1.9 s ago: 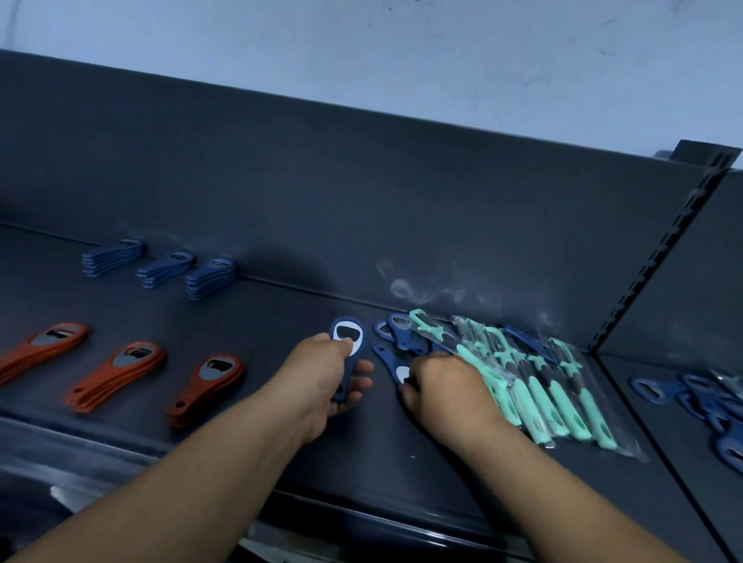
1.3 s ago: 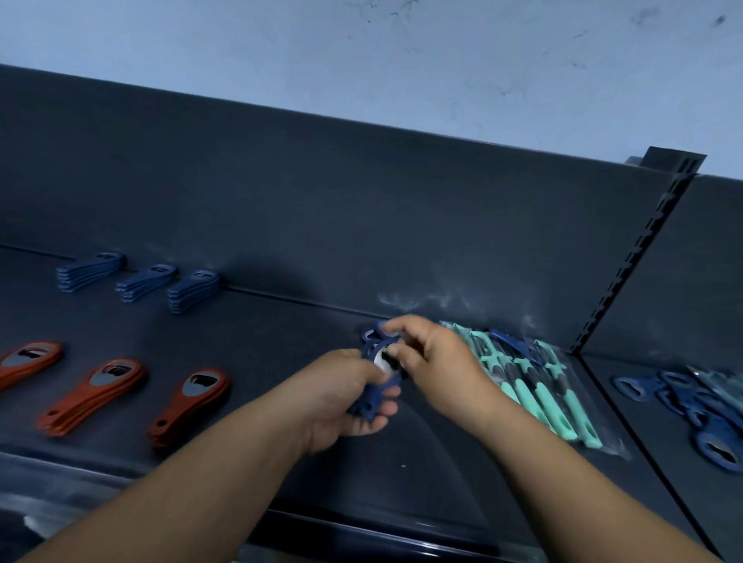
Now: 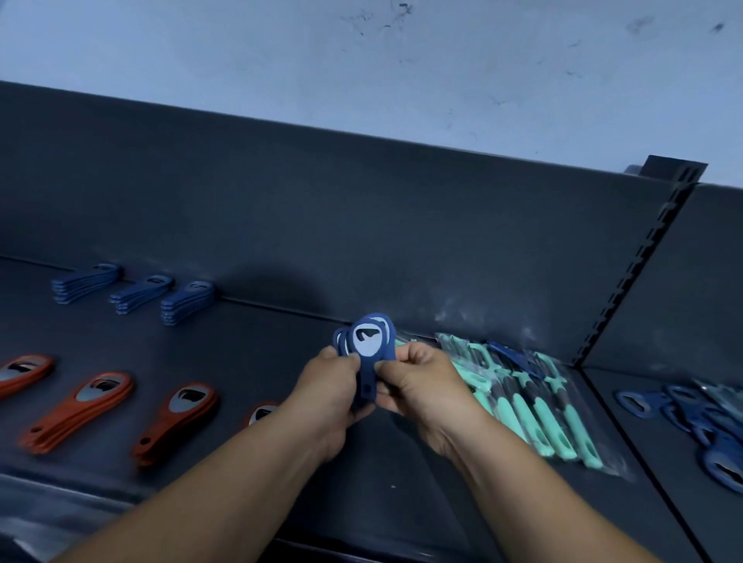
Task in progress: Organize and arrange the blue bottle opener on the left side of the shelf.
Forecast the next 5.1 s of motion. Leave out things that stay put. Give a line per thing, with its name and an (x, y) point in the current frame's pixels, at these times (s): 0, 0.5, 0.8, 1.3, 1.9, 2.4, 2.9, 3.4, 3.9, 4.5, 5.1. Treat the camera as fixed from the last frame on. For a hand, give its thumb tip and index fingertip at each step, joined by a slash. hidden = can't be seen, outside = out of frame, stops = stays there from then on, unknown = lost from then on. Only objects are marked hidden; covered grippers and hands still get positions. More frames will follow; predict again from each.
stack of blue bottle openers: (367, 351) (362, 353) (400, 359) (408, 375) (278, 308) (228, 291) (235, 297) (238, 297) (240, 306) (242, 316) (242, 316)
mint green peeler in plastic wrap: (450, 367) (450, 367) (450, 367) (450, 367) (450, 367) (450, 367) (450, 367) (450, 367) (450, 367) (436, 359) (427, 397)
left hand: (355, 360)/(368, 349) (366, 352)/(378, 351) (405, 358)/(410, 362) (399, 385)/(397, 365) (276, 322)/(261, 328) (235, 300)/(229, 323) (233, 322)/(221, 318) (234, 318)/(230, 318) (269, 312)/(253, 280) (409, 356)/(404, 330) (438, 374)/(432, 354)
right hand: (372, 372)/(377, 367) (391, 357)/(400, 354) (380, 385)/(406, 374) (386, 332)/(376, 326) (278, 272)/(270, 289) (245, 295)/(244, 284) (254, 302)/(249, 297) (254, 298)/(258, 301) (294, 305)/(292, 288) (461, 374)/(465, 347) (515, 370)/(512, 344)

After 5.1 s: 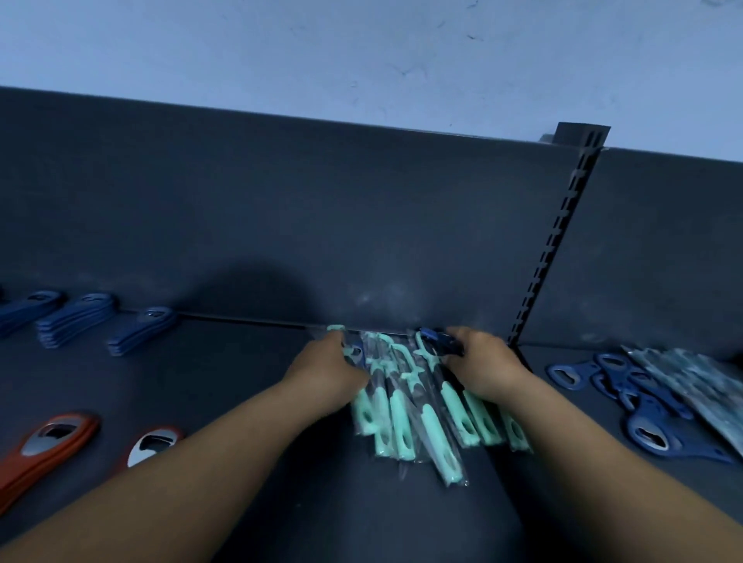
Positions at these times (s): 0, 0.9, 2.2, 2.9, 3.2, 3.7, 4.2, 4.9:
stack of blue bottle openers: (439, 340) (424, 317) (320, 326) (310, 330) (295, 319) (278, 311) (215, 316) (212, 325)
mint green peeler in plastic wrap: (358, 395) (310, 348) (313, 393) stops
left hand: (359, 370)/(355, 348) (367, 388)/(358, 354) (306, 341)/(312, 349) (296, 347)/(305, 347) (286, 333)/(294, 337) (272, 334)/(280, 331) (200, 328)/(195, 339) (180, 346)/(180, 328)
right hand: (446, 356)/(444, 329) (432, 307)/(432, 328) (317, 319)/(332, 299) (340, 390)/(343, 342) (349, 308)/(351, 304) (279, 297)/(274, 273) (188, 278)/(185, 295) (213, 313)/(215, 306)

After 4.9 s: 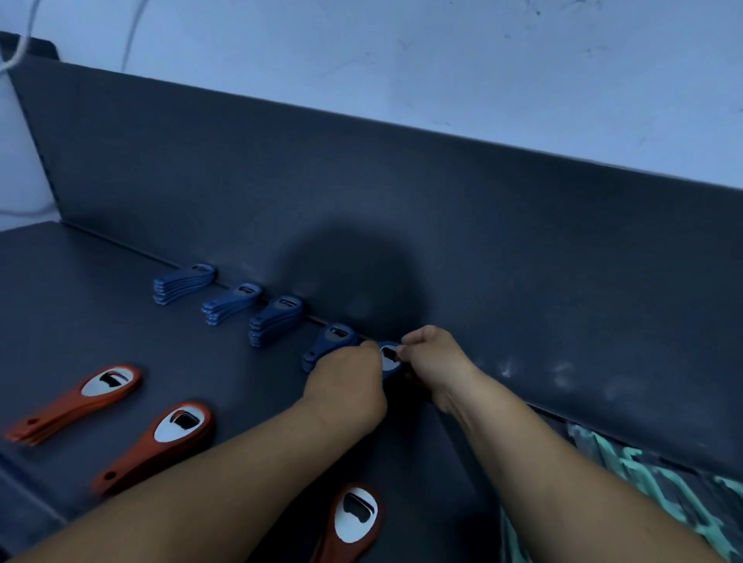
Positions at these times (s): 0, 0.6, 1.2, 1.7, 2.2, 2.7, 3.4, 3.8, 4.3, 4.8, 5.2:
left hand: (371, 384)/(372, 363) (382, 383)/(377, 363) (566, 459)/(539, 414) (722, 559)/(633, 457) outside outside outside outside outside outside outside
right hand: (397, 350)/(398, 341) (403, 340)/(402, 345) (561, 429)/(550, 403) outside outside outside outside outside outside outside outside

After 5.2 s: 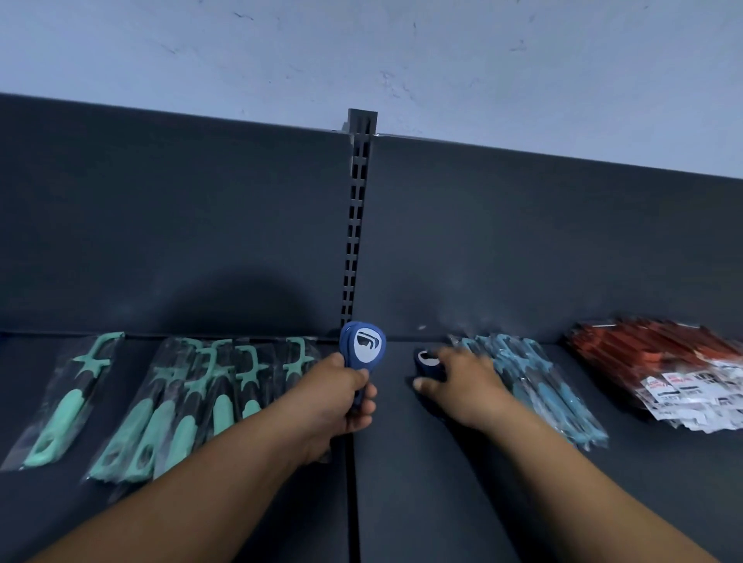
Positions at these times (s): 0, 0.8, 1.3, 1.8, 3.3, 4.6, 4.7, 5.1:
stack of blue bottle openers: (361, 352) (382, 350) (385, 359) (373, 357) (304, 345) (19, 339) (23, 337) (43, 337)
left hand: (362, 372)/(370, 370) (380, 348)/(386, 364) (394, 362)/(398, 377) (379, 365)/(386, 376) (298, 349)/(312, 360) outside outside outside
right hand: (413, 376)/(426, 352) (392, 367)/(405, 364) (386, 378)/(404, 381) (445, 392)/(451, 382) (293, 377)/(290, 329) outside outside outside

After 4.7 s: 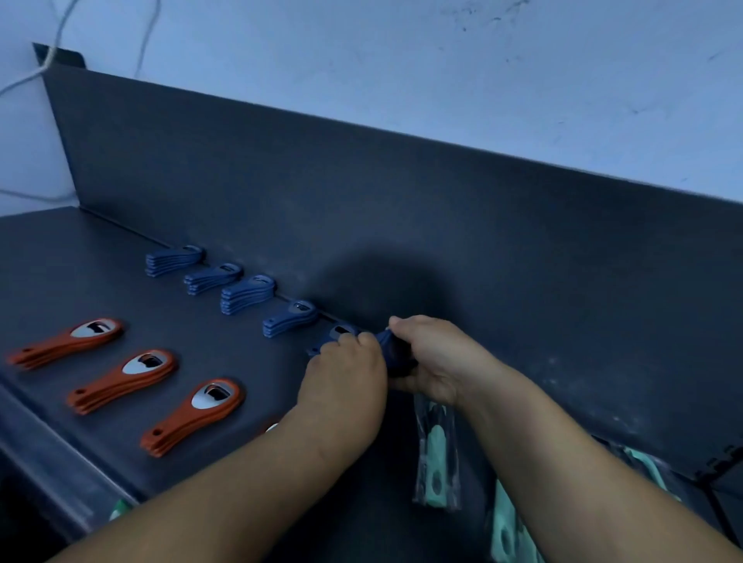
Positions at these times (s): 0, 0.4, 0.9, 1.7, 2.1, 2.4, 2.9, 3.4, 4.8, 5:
stack of blue bottle openers: (394, 352) (390, 349) (397, 356) (394, 351) (398, 350) (398, 349) (396, 351) (385, 361) (377, 352) (377, 352)
left hand: (358, 361)/(360, 343) (359, 361)/(351, 342) (390, 375)/(365, 346) (398, 361)/(377, 352) (387, 362)/(384, 348) (398, 358)/(390, 348) (385, 349)/(382, 350) (333, 319)/(329, 311) (633, 466)/(624, 430) outside
right hand: (389, 321)/(380, 331) (388, 306)/(379, 328) (443, 315)/(444, 323) (445, 353)/(437, 334) (439, 367)/(414, 347) (435, 369)/(412, 347) (435, 363)/(416, 340) (418, 362)/(404, 336) (677, 516)/(644, 447) outside

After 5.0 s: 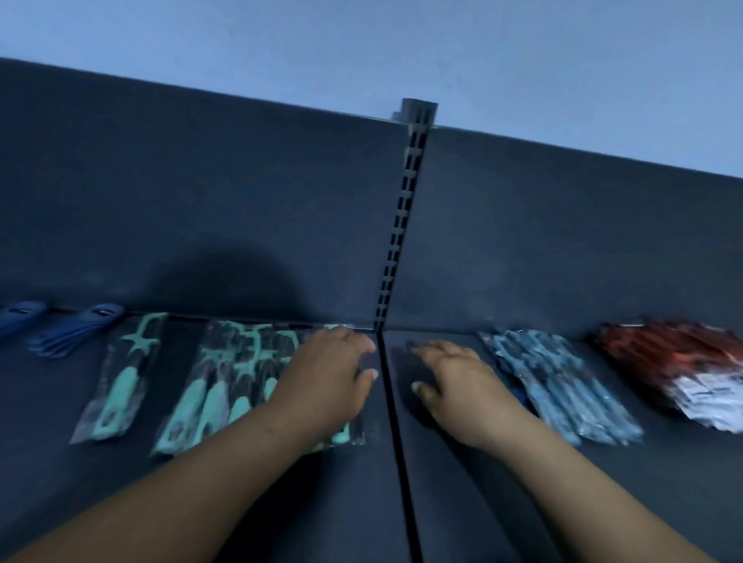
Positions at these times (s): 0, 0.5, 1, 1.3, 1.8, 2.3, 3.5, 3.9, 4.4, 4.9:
stack of blue bottle openers: (518, 395) (502, 398) (487, 401) (475, 383) (466, 368) (433, 357) (363, 317) (227, 334) (46, 329) (41, 327)
bundle of wrapped light blue peelers: (563, 385) (563, 385) (591, 358) (678, 388) (678, 388) (678, 388) (678, 388) (678, 388) hidden hidden
left hand: (377, 360)/(377, 336) (472, 397)/(489, 378) (474, 396)/(471, 390) (474, 400)/(463, 392) (472, 362)/(485, 379) (427, 356)/(439, 370) (345, 330)/(363, 342) (192, 323)/(198, 333) (10, 340)/outside outside
right hand: (411, 378)/(408, 335) (500, 411)/(481, 386) (620, 373)/(601, 331) (587, 348)/(569, 337) (500, 347)/(501, 347) (484, 355)/(505, 342) (347, 324)/(357, 281) (202, 298)/(211, 318) (27, 306)/(36, 324) (39, 296)/(31, 316)

